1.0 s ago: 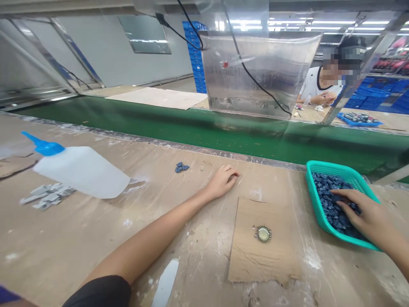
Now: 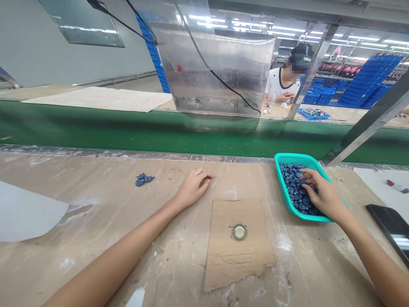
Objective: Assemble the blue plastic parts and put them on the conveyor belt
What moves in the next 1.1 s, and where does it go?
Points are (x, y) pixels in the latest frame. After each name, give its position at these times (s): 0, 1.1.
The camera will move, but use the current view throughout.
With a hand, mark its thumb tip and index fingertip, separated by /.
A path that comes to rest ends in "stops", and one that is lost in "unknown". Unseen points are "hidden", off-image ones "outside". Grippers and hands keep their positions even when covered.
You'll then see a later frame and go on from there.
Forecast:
right hand: (304, 183)/(299, 172) (306, 186)/(306, 187)

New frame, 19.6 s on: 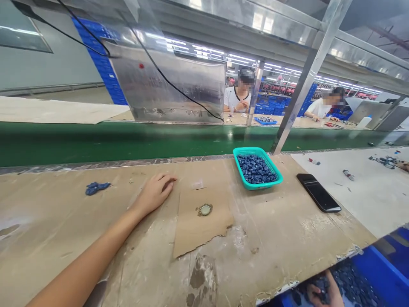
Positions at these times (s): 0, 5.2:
right hand: (318, 270)/(318, 274) outside/(407, 249)

